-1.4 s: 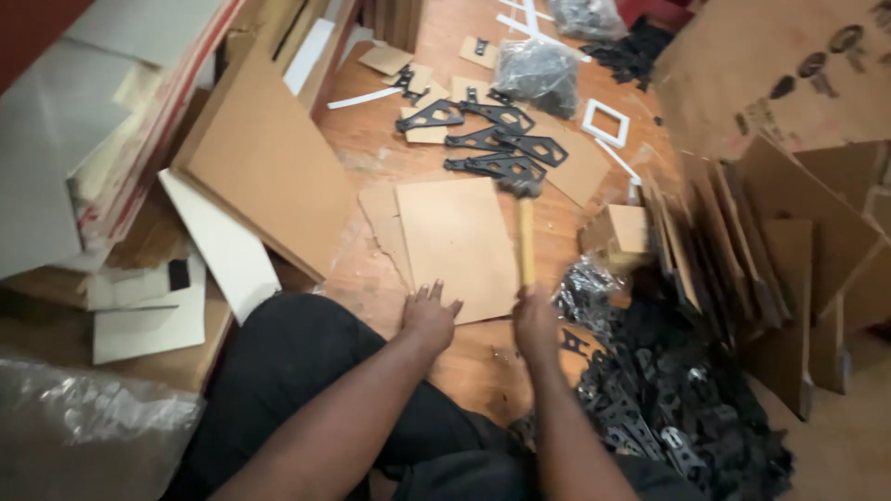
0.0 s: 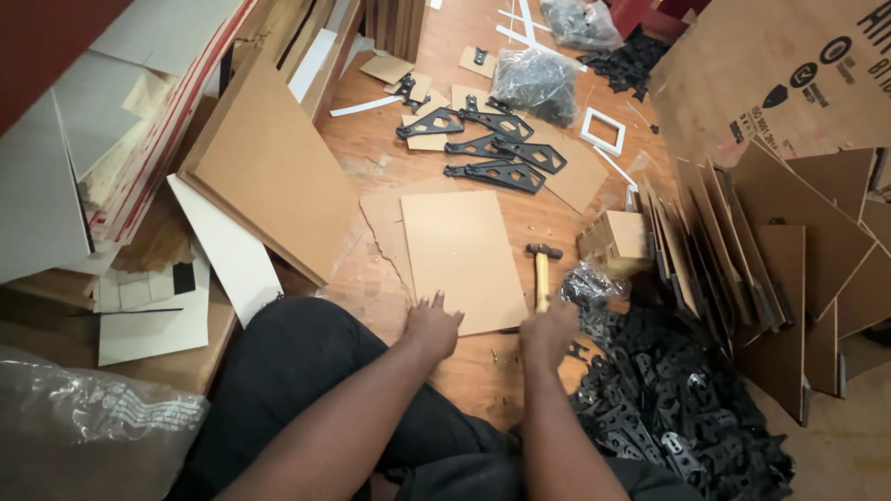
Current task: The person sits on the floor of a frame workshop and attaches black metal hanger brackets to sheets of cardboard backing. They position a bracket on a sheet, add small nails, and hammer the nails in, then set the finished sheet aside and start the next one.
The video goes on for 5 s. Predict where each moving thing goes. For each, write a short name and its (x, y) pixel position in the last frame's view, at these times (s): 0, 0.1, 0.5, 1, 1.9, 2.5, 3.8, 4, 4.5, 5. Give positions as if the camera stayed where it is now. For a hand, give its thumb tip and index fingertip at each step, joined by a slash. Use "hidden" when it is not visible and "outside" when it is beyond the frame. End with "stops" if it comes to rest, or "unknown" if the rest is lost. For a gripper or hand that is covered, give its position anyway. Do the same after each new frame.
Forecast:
brown backing sheet with bracket: (462, 262) (463, 264) (478, 258) outside hidden hidden hidden hidden hidden hidden
brown backing sheet: (276, 167) (276, 167) (276, 167) (276, 167) (295, 206) (440, 216) (445, 233) (436, 221) stops
long black bracket with cutouts: (503, 174) (503, 174) (503, 174) (503, 174) (503, 174) (503, 174) (503, 174) (503, 174) (497, 156) (490, 168)
left hand: (444, 334)/(461, 313) (445, 336)/(460, 316) (446, 345)/(445, 339) (443, 371)/(446, 349) (207, 171)/(200, 158) (371, 169)/(371, 162) (449, 257)/(441, 252) (448, 262)/(438, 256) stops
right hand: (536, 309)/(542, 302) (520, 313)/(528, 306) (545, 295)/(551, 280) outside (604, 305)/(604, 299) (534, 309)/(531, 304) (573, 274)/(576, 288) (565, 262)/(565, 276) (516, 179)/(521, 163) (503, 189)/(516, 191)

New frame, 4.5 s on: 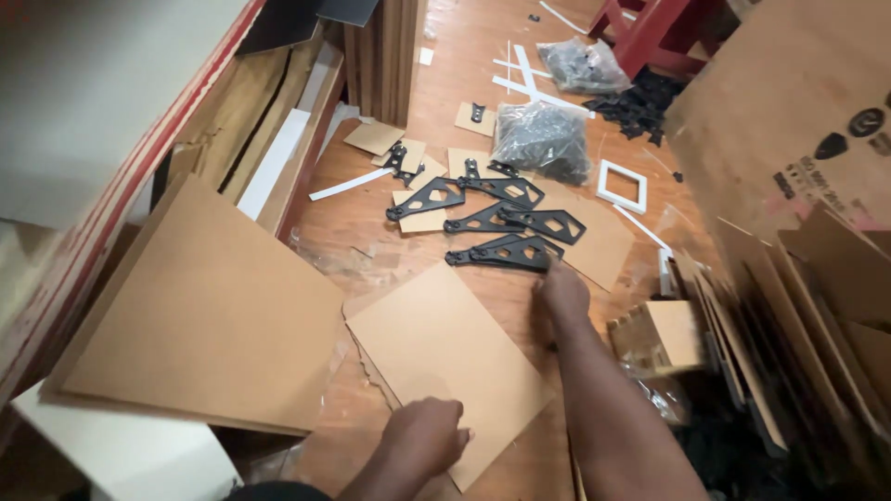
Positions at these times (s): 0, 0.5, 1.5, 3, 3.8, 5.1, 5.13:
long black bracket with cutouts: (518, 253) (511, 272) (471, 386) (458, 378) stops
small black hinge clip: hidden (471, 252) (474, 325) (454, 339) stops
left hand: (469, 435)/(452, 429) (468, 433)/(451, 426) (436, 397)/(438, 388) (479, 422)/(471, 391) (480, 431)/(477, 411) stops
right hand: (543, 280)/(548, 258) (528, 296)/(544, 296) (496, 410)/(508, 411) (488, 422)/(496, 414) (474, 333)/(473, 329) (512, 322)/(520, 323) (532, 326)/(540, 331)

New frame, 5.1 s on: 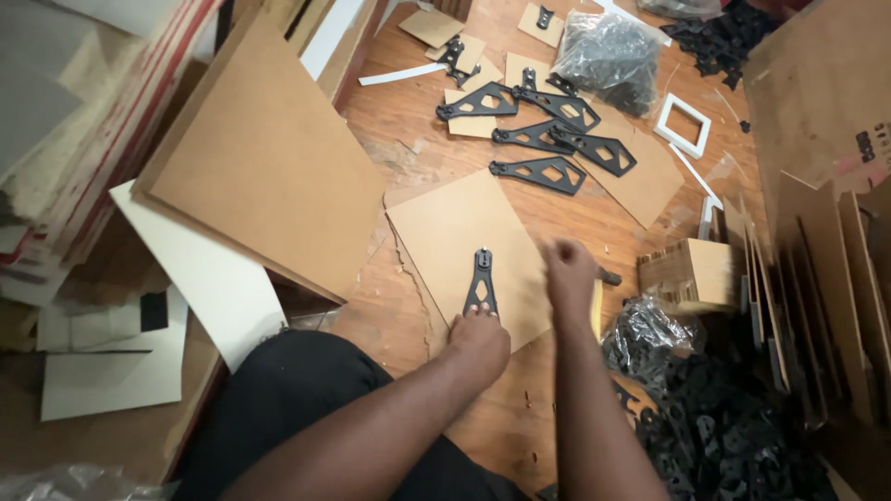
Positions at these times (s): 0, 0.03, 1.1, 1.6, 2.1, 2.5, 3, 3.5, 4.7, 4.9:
wooden-handled hammer: (599, 313) (598, 312) (570, 243) (549, 263) (604, 308) (590, 307) stops
left hand: (494, 345)/(492, 329) (494, 344)/(492, 326) (492, 335)/(488, 319) (489, 332)/(489, 314) (488, 342)/(487, 336) (495, 334)/(492, 332) (496, 332)/(494, 335) (498, 330)/(497, 332) stops
right hand: (542, 248)/(548, 252) (561, 255)/(566, 262) (540, 294)/(540, 301) (540, 305)/(547, 305) (582, 331)/(604, 332) (588, 228)/(593, 226) (567, 219)/(571, 223) (492, 255)/(494, 245) (527, 379)/(535, 372) (535, 319)/(535, 320)

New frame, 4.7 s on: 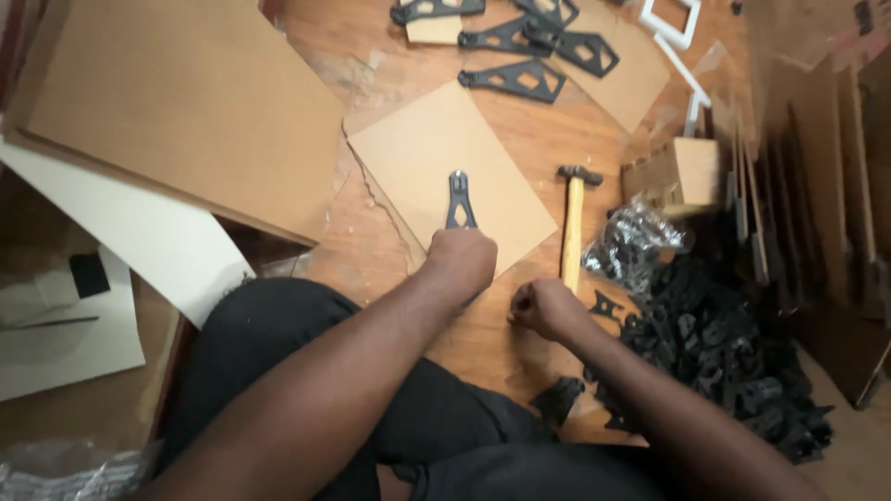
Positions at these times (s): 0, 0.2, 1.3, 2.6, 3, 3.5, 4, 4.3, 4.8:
long black bracket with cutouts: (459, 216) (459, 216) (459, 220) (480, 248) (478, 278) (490, 283) (488, 297) (484, 288) (479, 289)
small black hinge clip: (458, 181) (456, 180) (452, 179) (493, 199) (507, 210) (543, 233) (551, 233) (612, 198) (613, 226)
left hand: (476, 267)/(477, 270) (477, 266)/(476, 265) (479, 285)/(478, 283) (486, 257)/(481, 245) (503, 242)/(492, 240) (520, 251)/(511, 251) (526, 236)/(524, 254) (520, 243)/(512, 257) (535, 267)/(509, 263)
right hand: (510, 320)/(518, 311) (516, 258)/(517, 259) (461, 185)/(467, 183) (502, 247)/(508, 239) (515, 230)/(514, 224) (550, 217)/(545, 232) (545, 222)/(557, 214) (631, 225)/(616, 233) (625, 339)/(631, 327)

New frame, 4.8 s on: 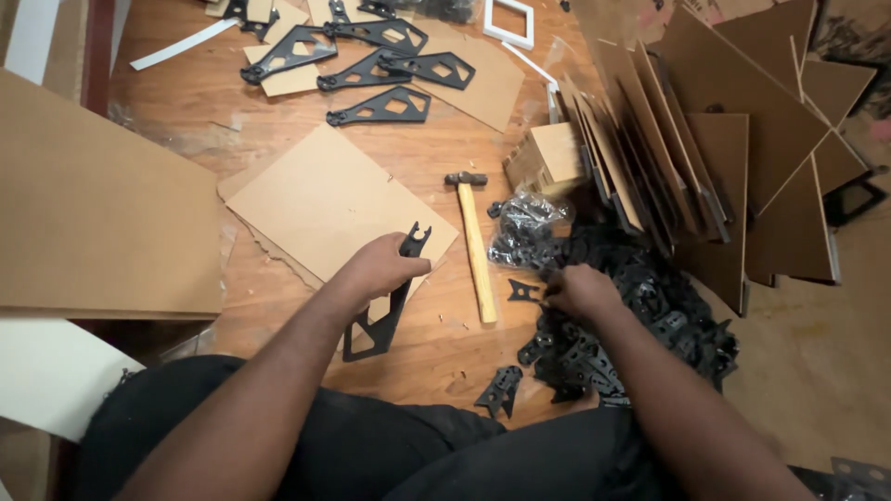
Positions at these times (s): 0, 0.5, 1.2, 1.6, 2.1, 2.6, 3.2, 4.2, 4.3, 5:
long black bracket with cutouts: (386, 302) (384, 297) (386, 297) (392, 297) (413, 306) (426, 315) (421, 313) (420, 313) (417, 310) (447, 271)
small black hinge clip: hidden hidden hidden (537, 267) (481, 261) (487, 271) (485, 241) (476, 252) (476, 249) (505, 216)
left hand: (431, 266)/(410, 269) (430, 264)/(409, 261) (430, 268)/(408, 262) (431, 264)/(416, 253) (469, 266)/(460, 260) (479, 273)/(469, 268) (469, 275)/(451, 277) (474, 270)/(454, 287) (475, 269)/(458, 287) (465, 260)/(464, 232)
right hand: (549, 305)/(552, 292) (552, 276)/(559, 269) (544, 276)/(546, 269) (537, 272)/(539, 262) (492, 256)/(487, 254) (493, 253)/(485, 269) (496, 236)/(489, 229) (483, 240)/(473, 244) (483, 240)/(475, 248) (506, 209)/(513, 223)

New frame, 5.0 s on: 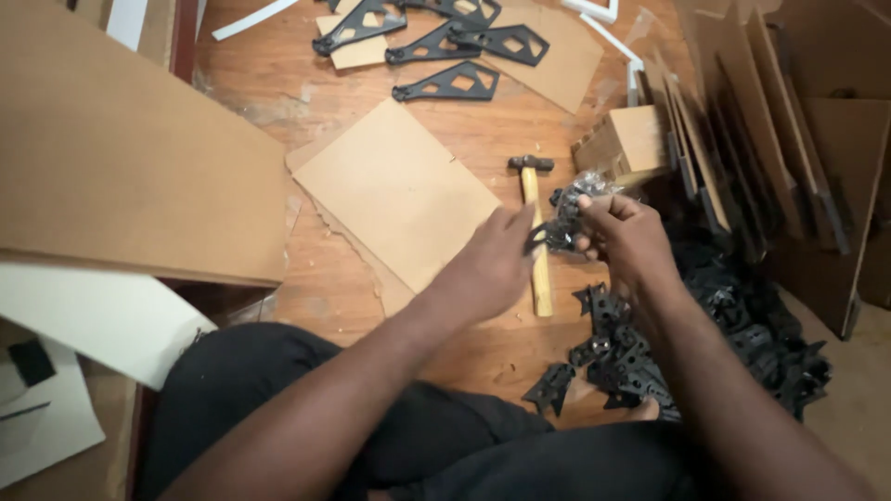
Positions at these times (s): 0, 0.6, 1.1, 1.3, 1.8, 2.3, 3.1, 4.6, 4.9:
long black bracket with cutouts: (508, 264) (470, 311) (474, 296) (479, 293) (479, 287) (472, 316) (432, 233) (442, 261) (427, 241)
small black hinge clip: (576, 212) (543, 237) (542, 248) (545, 258) (538, 255) (535, 295) (417, 165) (429, 207) (420, 205)
left hand: (528, 255)/(530, 225) (536, 262)/(532, 288) (537, 266)/(534, 285) (536, 277)/(521, 296) (524, 277)/(515, 290) (517, 313)/(503, 329) (408, 177)/(422, 198) (433, 276)/(427, 251) (447, 285)/(438, 271)
right hand: (578, 204)/(584, 219) (549, 227)/(543, 236) (549, 232)/(547, 247) (547, 236)/(544, 251) (546, 245)/(543, 256) (509, 310)/(548, 322) (458, 258)/(470, 274) (462, 289)/(474, 284) (467, 252)/(474, 251)

